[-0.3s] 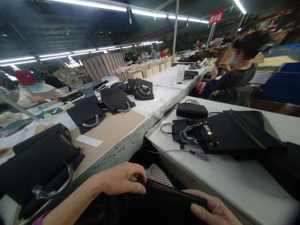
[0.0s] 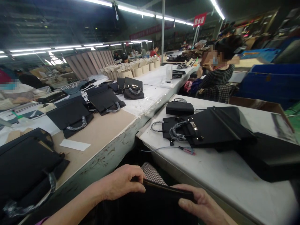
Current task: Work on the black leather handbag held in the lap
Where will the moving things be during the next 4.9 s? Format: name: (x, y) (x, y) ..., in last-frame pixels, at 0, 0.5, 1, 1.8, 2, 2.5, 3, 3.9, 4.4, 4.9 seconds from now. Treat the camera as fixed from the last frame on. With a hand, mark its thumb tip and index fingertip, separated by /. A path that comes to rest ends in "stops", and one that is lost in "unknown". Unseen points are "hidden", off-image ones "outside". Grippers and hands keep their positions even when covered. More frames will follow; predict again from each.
black leather handbag with gold clasp: (151, 207) (153, 206) (146, 206) (132, 207) (133, 208) (119, 215) (116, 216) (117, 221) (131, 222) (146, 220)
left hand: (145, 190)/(139, 189) (145, 183)/(140, 184) (146, 184)/(140, 186) (131, 186)/(125, 187) (132, 185)/(127, 188) (131, 191)/(128, 175) (118, 198)/(121, 193) (123, 202)/(126, 201) (129, 201)/(126, 209) (130, 196)/(121, 206)
right hand: (179, 200)/(168, 189) (175, 191)/(169, 193) (164, 188)/(164, 199) (152, 187)/(162, 200) (154, 190)/(163, 204) (137, 190)/(134, 194) (131, 191)/(126, 192) (128, 197)/(134, 206) (142, 195)/(151, 205) (176, 200)/(187, 214)

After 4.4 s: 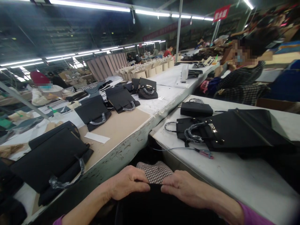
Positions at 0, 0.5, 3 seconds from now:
black leather handbag with gold clasp: (155, 208) (169, 209) (214, 188)
left hand: (152, 189)/(149, 197) (153, 186)/(144, 193) (146, 153)/(145, 153)
right hand: (163, 187)/(172, 197) (198, 197)/(210, 212) (249, 182)/(252, 194)

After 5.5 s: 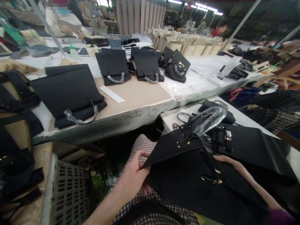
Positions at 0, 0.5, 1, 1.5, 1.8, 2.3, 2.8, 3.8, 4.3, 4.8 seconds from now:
black leather handbag with gold clasp: (192, 178) (180, 171) (178, 182) (178, 182) (178, 183) (178, 184) (178, 184) (180, 181) (161, 168) (167, 163)
left hand: (154, 162)/(151, 159) (154, 173)/(146, 160) (164, 188)/(152, 168) (162, 192)/(150, 170) (163, 193)/(151, 171) stops

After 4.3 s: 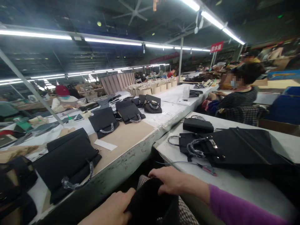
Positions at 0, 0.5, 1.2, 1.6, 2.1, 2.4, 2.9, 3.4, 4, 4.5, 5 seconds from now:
black leather handbag with gold clasp: (152, 205) (155, 197) (152, 197) (153, 192) (155, 193) (155, 195) (153, 196) (153, 196) (154, 195) (154, 197) (157, 196)
left hand: (133, 215)/(142, 209) (133, 208)/(145, 198) (143, 187)/(146, 183) (146, 180)/(151, 178) (146, 181)/(150, 182) (146, 183)/(150, 186) (144, 182)/(149, 181) (144, 180)/(149, 181) (146, 180)/(151, 181) stops
right hand: (159, 196)/(149, 178) (172, 183)/(161, 174) (156, 184)/(151, 184) (157, 182)/(152, 182) (161, 183)/(152, 181) (162, 184)/(157, 181) (160, 180)/(157, 184) (160, 180)/(157, 185) (160, 180)/(157, 184) (161, 181)/(159, 184) (164, 181)/(162, 183)

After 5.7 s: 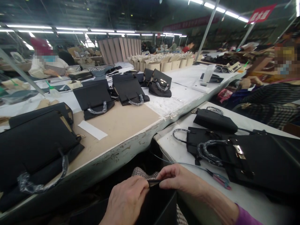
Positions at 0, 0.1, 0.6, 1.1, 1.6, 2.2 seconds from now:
black leather handbag with gold clasp: (152, 208) (152, 206) (149, 211) (152, 215) (150, 217) outside
left hand: (144, 187)/(147, 193) (144, 185)/(147, 191) (139, 189)/(143, 194) (139, 191)/(144, 196) (139, 194)/(142, 199) (141, 198)/(147, 201)
right hand: (160, 186)/(156, 184) (157, 181)/(156, 184) (154, 181)/(157, 186) (159, 185)/(156, 190) (154, 186)/(154, 191) (156, 194)/(161, 202)

